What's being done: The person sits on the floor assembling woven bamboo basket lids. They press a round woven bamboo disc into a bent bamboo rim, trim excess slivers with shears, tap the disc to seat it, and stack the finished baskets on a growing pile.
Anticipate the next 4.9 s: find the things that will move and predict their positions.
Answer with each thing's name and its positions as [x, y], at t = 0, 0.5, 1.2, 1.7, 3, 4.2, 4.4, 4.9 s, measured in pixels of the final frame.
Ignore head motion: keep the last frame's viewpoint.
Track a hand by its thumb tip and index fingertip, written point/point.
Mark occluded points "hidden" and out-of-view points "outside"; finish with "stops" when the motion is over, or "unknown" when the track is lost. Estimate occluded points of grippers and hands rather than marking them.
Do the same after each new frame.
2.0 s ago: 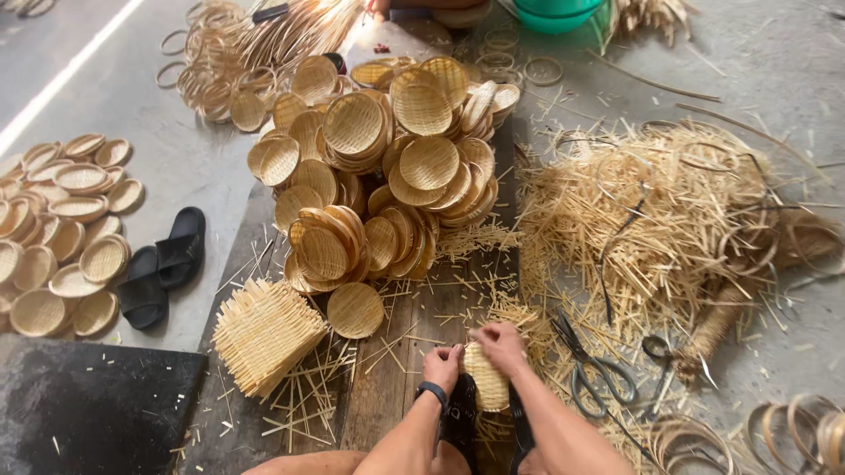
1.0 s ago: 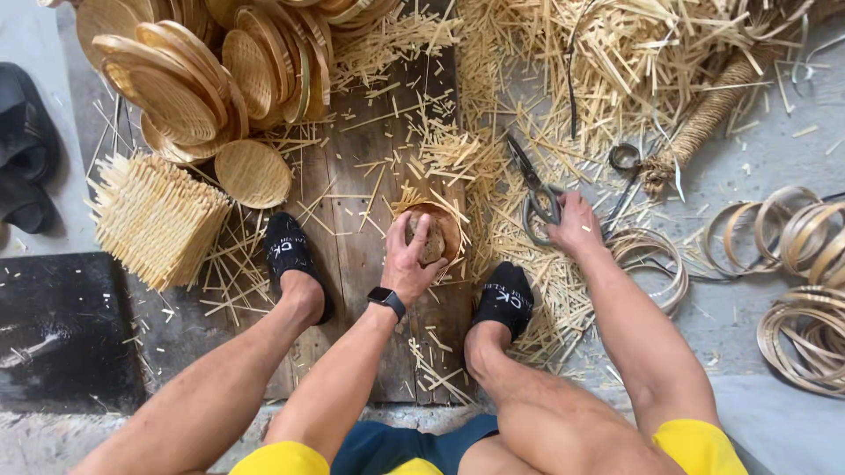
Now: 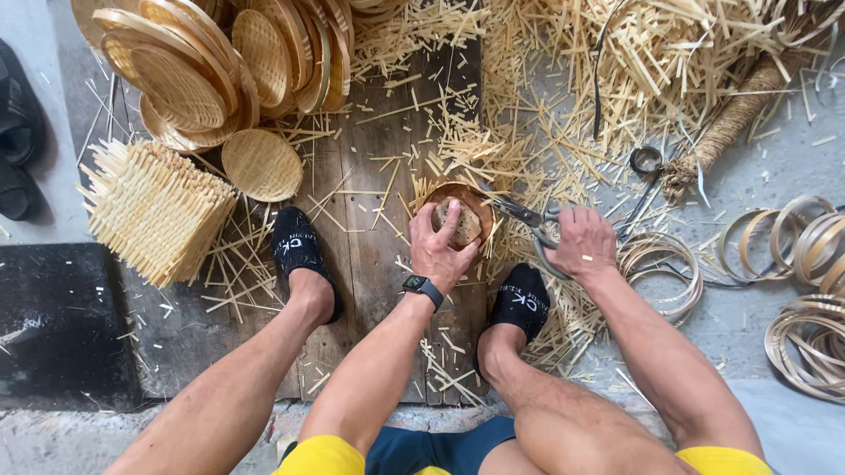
large metal shears: [531, 222] [535, 206] [517, 216] [513, 215] [513, 212] [572, 185] stops
round woven bamboo basket lid: [456, 219] [449, 216] [445, 217] [445, 221] [436, 218] [459, 236] [458, 245] [451, 252]
round wooden mold with block base: [454, 220] [448, 219] [445, 217] [446, 222] [437, 219] [455, 251] [456, 258] [451, 252]
left hand: [473, 244]/[458, 199] [456, 250]/[458, 204] [439, 238]/[437, 188] [422, 244]/[456, 205] [449, 243]/[435, 198] [450, 221]/[453, 205] [449, 221]/[447, 210] [421, 251]/[429, 252]
right hand: [539, 234]/[563, 226] [539, 222]/[560, 211] [537, 221]/[550, 216] [532, 227]/[547, 211] [523, 227]/[544, 212] [481, 235]/[481, 220] [479, 237]/[479, 229] [480, 251]/[484, 254]

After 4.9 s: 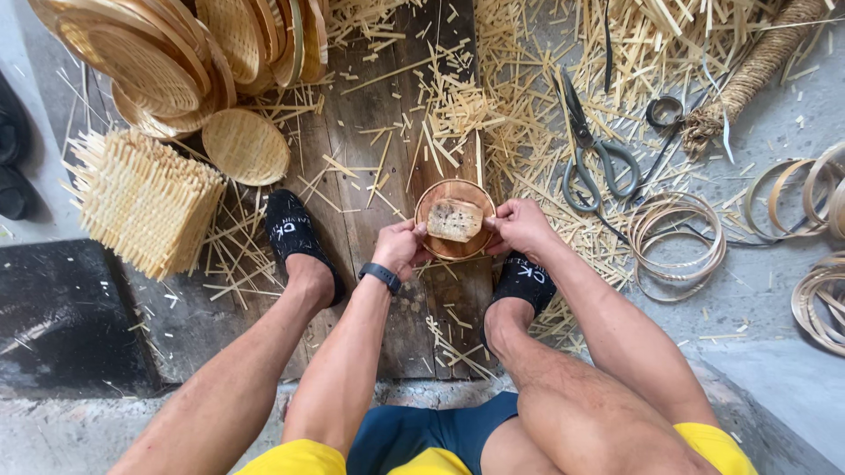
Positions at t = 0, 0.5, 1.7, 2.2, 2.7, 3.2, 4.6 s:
round woven bamboo basket lid: [456, 220] [456, 216] [408, 184] hidden hidden hidden hidden
round wooden mold with block base: [456, 220] [456, 216] [496, 199] [472, 191] [453, 177] [454, 176] hidden
square woven bamboo mat: [141, 197] [141, 197] [141, 197] [141, 197] [141, 197] [109, 170] [445, 219]
left hand: [424, 222]/[433, 222] [436, 243]/[431, 231] [393, 116]/[398, 149] [438, 159]/[445, 182] [223, 176]/[169, 143] [76, 153]/[86, 159] [366, 204]/[335, 186]
right hand: [485, 218]/[490, 221] [484, 225]/[490, 228] [517, 202]/[502, 186] [505, 182]/[477, 178] [484, 190]/[479, 196] [515, 176]/[504, 180] [681, 254]/[698, 268]

